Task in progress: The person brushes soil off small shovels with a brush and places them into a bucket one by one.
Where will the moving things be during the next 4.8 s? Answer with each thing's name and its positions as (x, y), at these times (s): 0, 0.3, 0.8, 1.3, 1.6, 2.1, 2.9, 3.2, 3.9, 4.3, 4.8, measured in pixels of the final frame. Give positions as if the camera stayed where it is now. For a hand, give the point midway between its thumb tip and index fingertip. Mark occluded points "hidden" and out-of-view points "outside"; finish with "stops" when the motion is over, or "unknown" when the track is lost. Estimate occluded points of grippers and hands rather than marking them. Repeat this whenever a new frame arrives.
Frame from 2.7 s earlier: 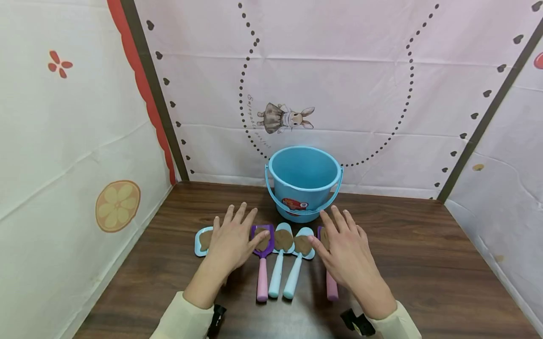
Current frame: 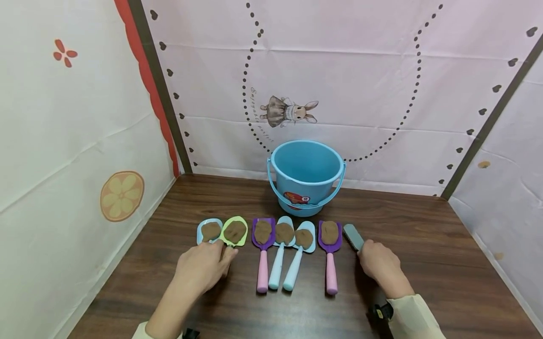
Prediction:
light blue toy shovel: (207, 240) (207, 240) (207, 240) (214, 247) (212, 246) (209, 244) (246, 222) (286, 220) (294, 206) (295, 204) (286, 216)
grey-green brush: (361, 246) (363, 245) (374, 223) (340, 221) (333, 223) (333, 225) (328, 221) (320, 224) (307, 230) (307, 230) (314, 224)
brown soil clump: (210, 231) (210, 231) (210, 231) (212, 230) (212, 229) (210, 230) (255, 209) (292, 215) (309, 208) (310, 210) (308, 205)
left hand: (219, 253) (209, 253) (202, 250) (201, 259) (201, 258) (195, 257) (221, 233) (255, 228) (269, 220) stops
right hand: (353, 252) (357, 251) (365, 231) (333, 230) (329, 235) (329, 234) (317, 227) (312, 231) (300, 237) (300, 235) (307, 229)

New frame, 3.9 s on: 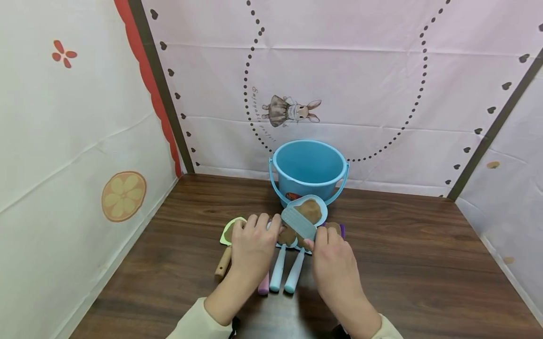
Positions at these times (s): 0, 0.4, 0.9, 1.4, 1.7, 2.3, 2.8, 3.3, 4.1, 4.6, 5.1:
light blue toy shovel: (293, 209) (295, 208) (288, 221) (296, 208) (292, 220) (295, 219) (291, 220) (294, 222) stops
grey-green brush: (309, 233) (308, 232) (316, 226) (308, 231) (322, 221) (314, 228) (318, 225) (338, 216) (343, 214) (334, 216) (350, 211)
right hand: (302, 239) (302, 238) (309, 231) (302, 238) (316, 228) (308, 236) (314, 233) (327, 223) (333, 223) (326, 225) (343, 220)

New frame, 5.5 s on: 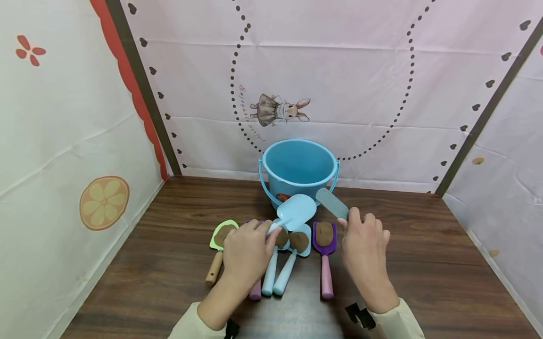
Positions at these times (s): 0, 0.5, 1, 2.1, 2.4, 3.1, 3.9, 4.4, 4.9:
light blue toy shovel: (283, 221) (280, 224) (284, 236) (290, 238) stops
grey-green brush: (341, 211) (331, 215) (300, 236) (314, 224) (333, 214) (331, 215) (317, 223) (313, 224) (340, 209)
left hand: (265, 226) (270, 228) (275, 236) (279, 241) stops
right hand: (333, 221) (323, 225) (296, 243) (307, 231) (320, 225) (320, 226) (311, 231) (307, 231) (332, 220)

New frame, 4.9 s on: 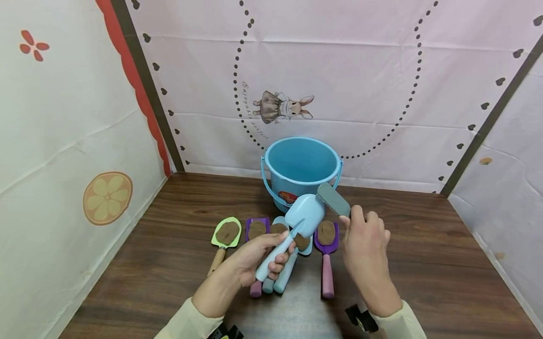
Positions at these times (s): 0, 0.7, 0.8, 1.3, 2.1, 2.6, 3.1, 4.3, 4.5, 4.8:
light blue toy shovel: (292, 234) (290, 232) (287, 229) (288, 173) (302, 176) (299, 181) hidden hidden hidden hidden
grey-green brush: (343, 208) (343, 209) (343, 208) (343, 209) (338, 214) (335, 215) (338, 212) (337, 213) (336, 214) (332, 216)
left hand: (278, 239) (276, 237) (275, 234) (272, 182) (282, 170) (285, 174) (285, 176) (299, 169) (301, 165) (291, 173)
right hand: (334, 219) (335, 220) (335, 220) (335, 220) (329, 223) (327, 224) (329, 223) (328, 223) (327, 224) (323, 226)

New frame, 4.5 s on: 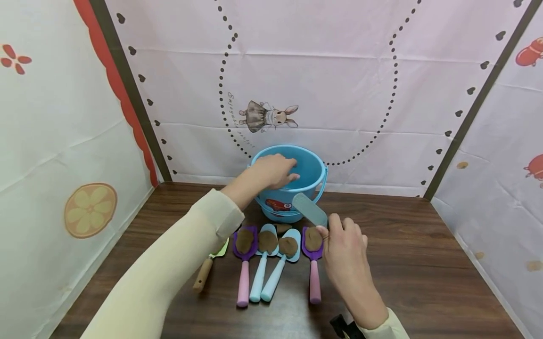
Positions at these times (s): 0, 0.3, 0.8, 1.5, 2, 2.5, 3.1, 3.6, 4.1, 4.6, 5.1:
grey-green brush: (320, 218) (316, 221) (309, 225) (312, 223) (312, 222) (312, 221) (314, 221) (314, 221) (308, 225) (291, 237) (291, 238)
green shovel with wooden handle: (212, 256) (212, 256) (212, 256) (212, 256) (212, 256) (202, 254) (202, 252) (199, 241) (214, 227) (262, 234) (257, 216)
flat brown soil clump: (213, 241) (213, 241) (213, 241) (213, 241) (213, 241) (214, 241) (214, 240) (217, 233) (239, 217) (292, 221) (290, 213)
left hand: (287, 171) (276, 180) (251, 216) (239, 213) (199, 236) (201, 262) (194, 261) (189, 250) (212, 237) (249, 235) (250, 225)
right hand: (311, 229) (307, 231) (302, 237) (304, 234) (305, 233) (306, 233) (306, 233) (307, 233) (300, 237) (285, 247) (285, 249)

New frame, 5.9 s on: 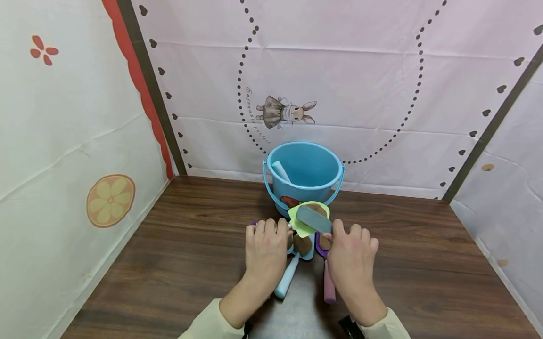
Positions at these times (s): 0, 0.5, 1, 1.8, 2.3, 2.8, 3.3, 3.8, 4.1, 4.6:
grey-green brush: (325, 226) (315, 232) (329, 224) (362, 214) (316, 231) (325, 226) (338, 220) (315, 231) (343, 218) (325, 226)
flat brown soil clump: (316, 210) (313, 211) (321, 207) (334, 214) (342, 219) stops
right hand: (317, 235) (309, 239) (322, 234) (348, 225) (311, 240) (319, 234) (329, 230) (312, 240) (331, 230) (319, 236)

